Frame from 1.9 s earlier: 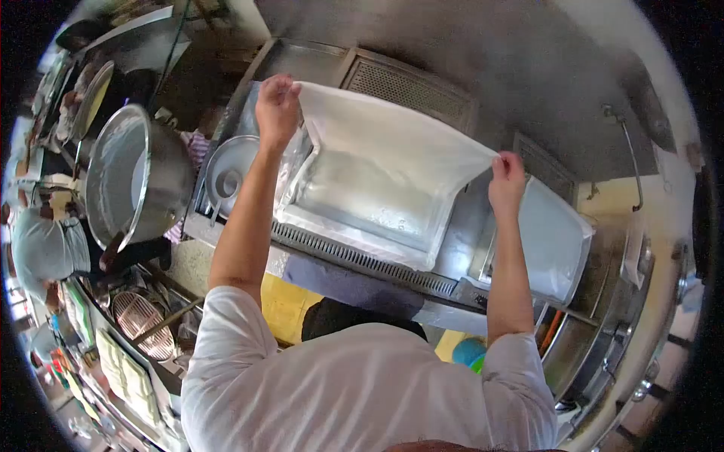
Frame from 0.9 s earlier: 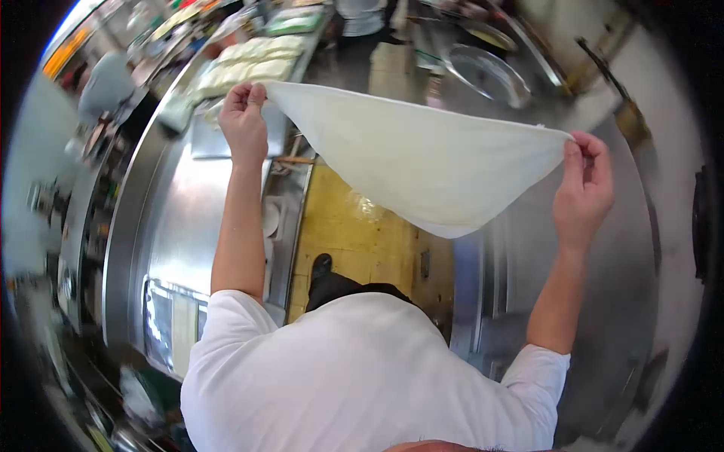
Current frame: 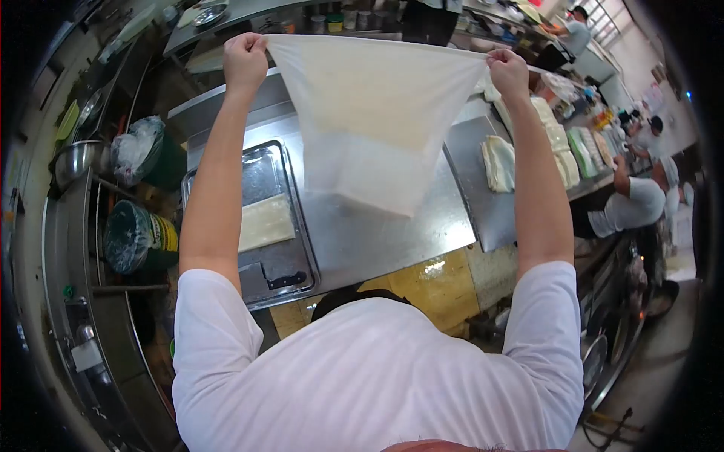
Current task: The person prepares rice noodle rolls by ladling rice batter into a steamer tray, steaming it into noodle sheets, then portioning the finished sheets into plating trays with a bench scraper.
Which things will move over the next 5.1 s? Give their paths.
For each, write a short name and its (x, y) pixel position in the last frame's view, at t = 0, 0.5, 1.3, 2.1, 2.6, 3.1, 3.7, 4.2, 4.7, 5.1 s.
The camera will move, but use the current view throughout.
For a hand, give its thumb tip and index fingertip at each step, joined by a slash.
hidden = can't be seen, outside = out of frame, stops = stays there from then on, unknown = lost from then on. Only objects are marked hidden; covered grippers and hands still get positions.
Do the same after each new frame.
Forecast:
white steaming cloth: (371, 113) (380, 82) (379, 170) (372, 175) (374, 179) (380, 182) (379, 189) (368, 187) (372, 188) (381, 184)
steamed rice noodle sheet: (371, 99) (387, 81) hidden hidden hidden hidden hidden hidden hidden (371, 149)
left hand: (265, 37)/(261, 40) (268, 72)/(262, 73) (364, 176)/(356, 164) (346, 151)/(336, 136) (308, 130)/(302, 125) (316, 165)/(315, 161) (324, 184)/(328, 165) (328, 188)/(326, 171) (332, 173)/(330, 166) (334, 171)/(330, 168)
right hand: (486, 58)/(488, 55) (492, 77)/(491, 74) (444, 168)/(442, 160) (389, 138)/(394, 128) (400, 107)/(400, 99) (430, 140)/(429, 140) (411, 134)/(408, 122) (321, 138)/(326, 110) (327, 146)/(328, 119) (428, 157)/(421, 151)

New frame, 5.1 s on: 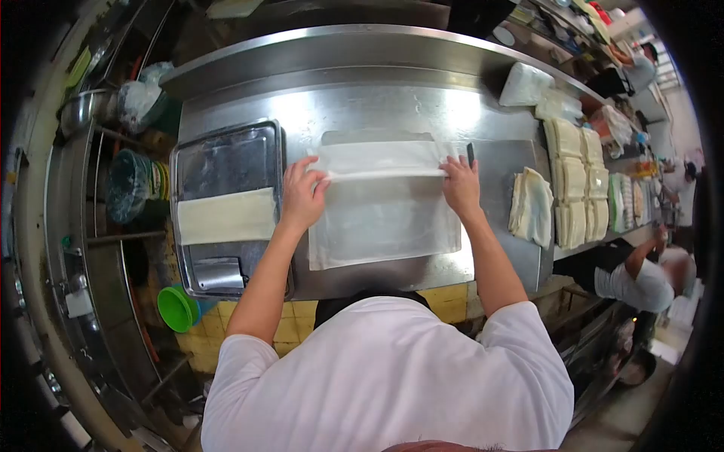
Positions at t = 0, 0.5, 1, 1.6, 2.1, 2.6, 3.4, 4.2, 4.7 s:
white steaming cloth: (385, 198) (386, 208) (394, 236) (394, 244) stops
left hand: (326, 182)/(322, 178) (328, 235)/(325, 232) (346, 290)/(343, 276) (408, 330)/(414, 324) (366, 406)/(373, 404) outside outside outside outside
right hand: (449, 177)/(442, 167) (454, 216)/(448, 205) (453, 285)/(451, 270) (454, 361)/(461, 352) (363, 431)/(370, 429) outside outside outside outside

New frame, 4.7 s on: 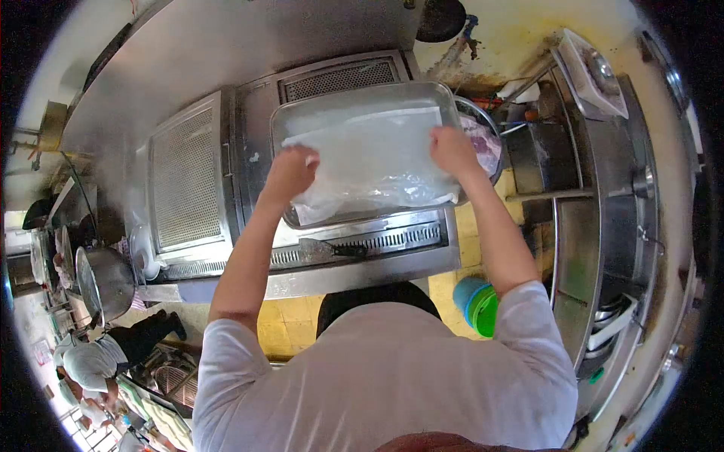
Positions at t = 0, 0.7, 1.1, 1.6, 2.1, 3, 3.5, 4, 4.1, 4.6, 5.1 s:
white steaming cloth: (371, 164) (373, 167) (369, 148) (232, 219) (95, 288) (92, 317) (191, 250) (186, 220) (187, 213) (193, 198) (190, 198)
left hand: (314, 164)/(315, 154) (295, 145)/(293, 144) (241, 140)/(248, 141) (91, 209)/(101, 198) (42, 298)/(43, 286) (54, 305)/(54, 297) (148, 237)/(148, 235) (144, 199)/(143, 199) (143, 189)/(142, 189) (142, 165)/(142, 165) (139, 161)/(141, 158)
right hand: (437, 142)/(436, 142) (453, 130)/(450, 124) (502, 87)/(494, 80) (618, 82)/(594, 41) (44, 201)/(62, 154) (70, 309)/(75, 293) (227, 211)/(230, 208) (217, 162)/(223, 161) (220, 150)/(228, 149) (229, 121)/(241, 118) (199, 145)/(207, 140)

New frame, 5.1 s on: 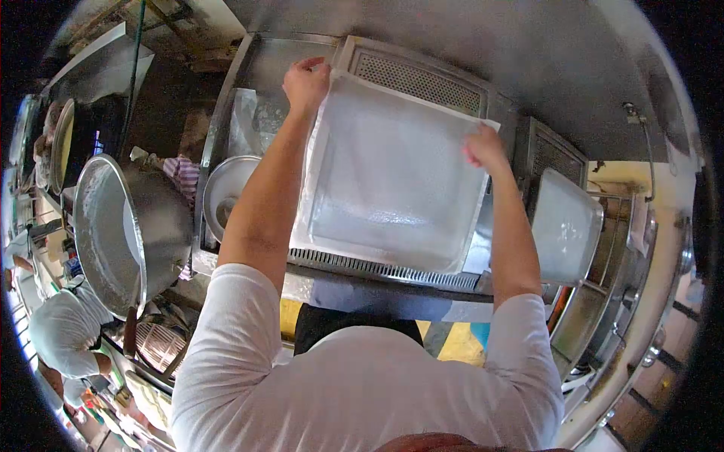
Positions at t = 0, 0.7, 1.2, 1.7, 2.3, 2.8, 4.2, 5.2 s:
white steaming cloth: (394, 175) (377, 176) (397, 177) (400, 184) (409, 189) (401, 181) (387, 196) (387, 196)
left hand: (326, 66)/(321, 62) (334, 91)/(338, 72) (323, 93)/(336, 70) (317, 244)/(329, 226) (339, 240)/(343, 224) (344, 283)/(346, 270) (265, 356)/(263, 346) (333, 346)/(334, 335)
right hand: (468, 135)/(470, 132) (340, 88)/(334, 76) (314, 253)/(310, 237) (405, 250)/(406, 245) (528, 258)/(532, 260) (485, 121)/(499, 109) (330, 226)/(329, 223) (520, 248)/(524, 248)

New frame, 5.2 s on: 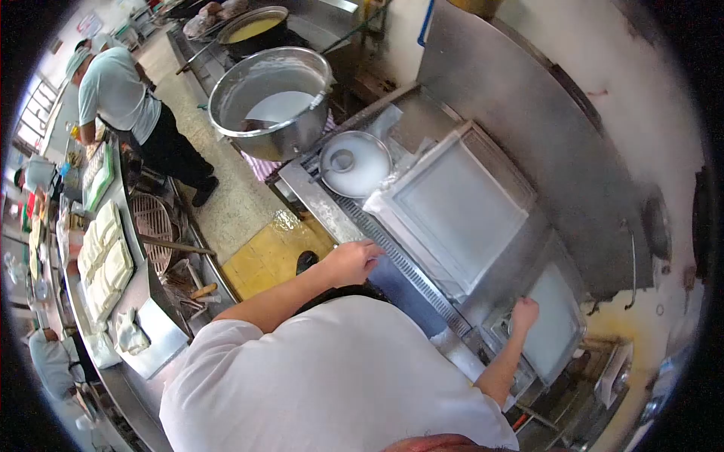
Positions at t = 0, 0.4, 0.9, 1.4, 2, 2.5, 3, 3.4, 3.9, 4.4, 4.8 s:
long ladle with wooden handle: (260, 124) (260, 124) (252, 92) (281, 113) (274, 107) (277, 120) (296, 109) (276, 104) (282, 118) (282, 107) (300, 111)
left hand: (375, 262)/(382, 253) (274, 219)/(279, 208) (209, 195)/(211, 185) (229, 134)/(229, 128) (231, 134)/(230, 130) (232, 133)/(231, 130) (232, 133)/(231, 131) (233, 133)/(232, 130) (233, 133)/(232, 130) (235, 132)/(234, 130) (256, 127)/(253, 114)
right hand: (518, 298)/(520, 304) (333, 182)/(348, 138) (241, 66)/(241, 62) (276, 111)/(282, 108) (286, 123)/(286, 114) (278, 119)/(286, 117) (297, 97)/(307, 97) (286, 122)/(292, 116) (287, 108)/(293, 107) (295, 117)/(297, 127) (313, 152)/(315, 144)

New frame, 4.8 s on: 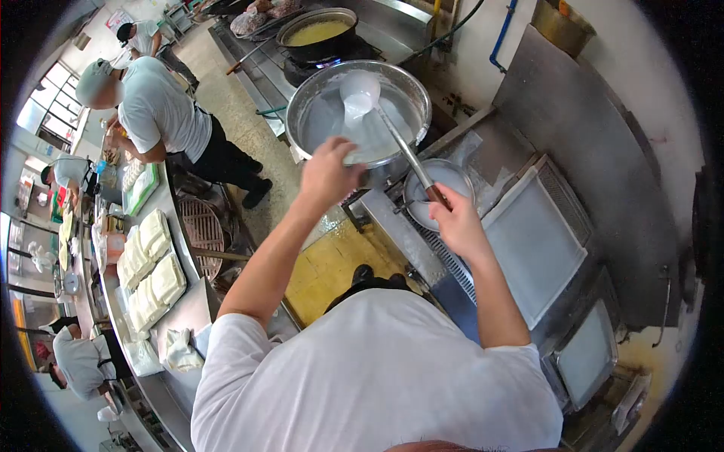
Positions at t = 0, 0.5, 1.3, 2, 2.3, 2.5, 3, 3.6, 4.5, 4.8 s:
long ladle with wooden handle: (402, 145) (416, 148) (362, 87) (302, 86) (275, 104) (265, 112) (268, 111) (293, 116) (329, 131) (329, 131)
small metal measuring cup with handle: (425, 191) (425, 191) (430, 191) (385, 94) (377, 116) (372, 118) (366, 134) (430, 118) (546, 257) (542, 263)
left hand: (361, 165)/(356, 147) (433, 157)/(445, 159) (371, 82)/(369, 77) (310, 84)/(307, 81) (293, 104)/(290, 102) (286, 112)/(283, 112) (288, 113)/(285, 111) (293, 121)/(283, 110) (404, 234)/(401, 233) (440, 230)/(439, 223)
right hand: (432, 206)/(429, 193) (449, 210)/(448, 192) (418, 192)/(420, 196) (395, 104)/(399, 104) (388, 119)/(389, 120) (381, 124)/(382, 124) (382, 137)/(384, 140) (446, 130)/(449, 139) (542, 271)/(540, 276) (540, 279)/(539, 283)

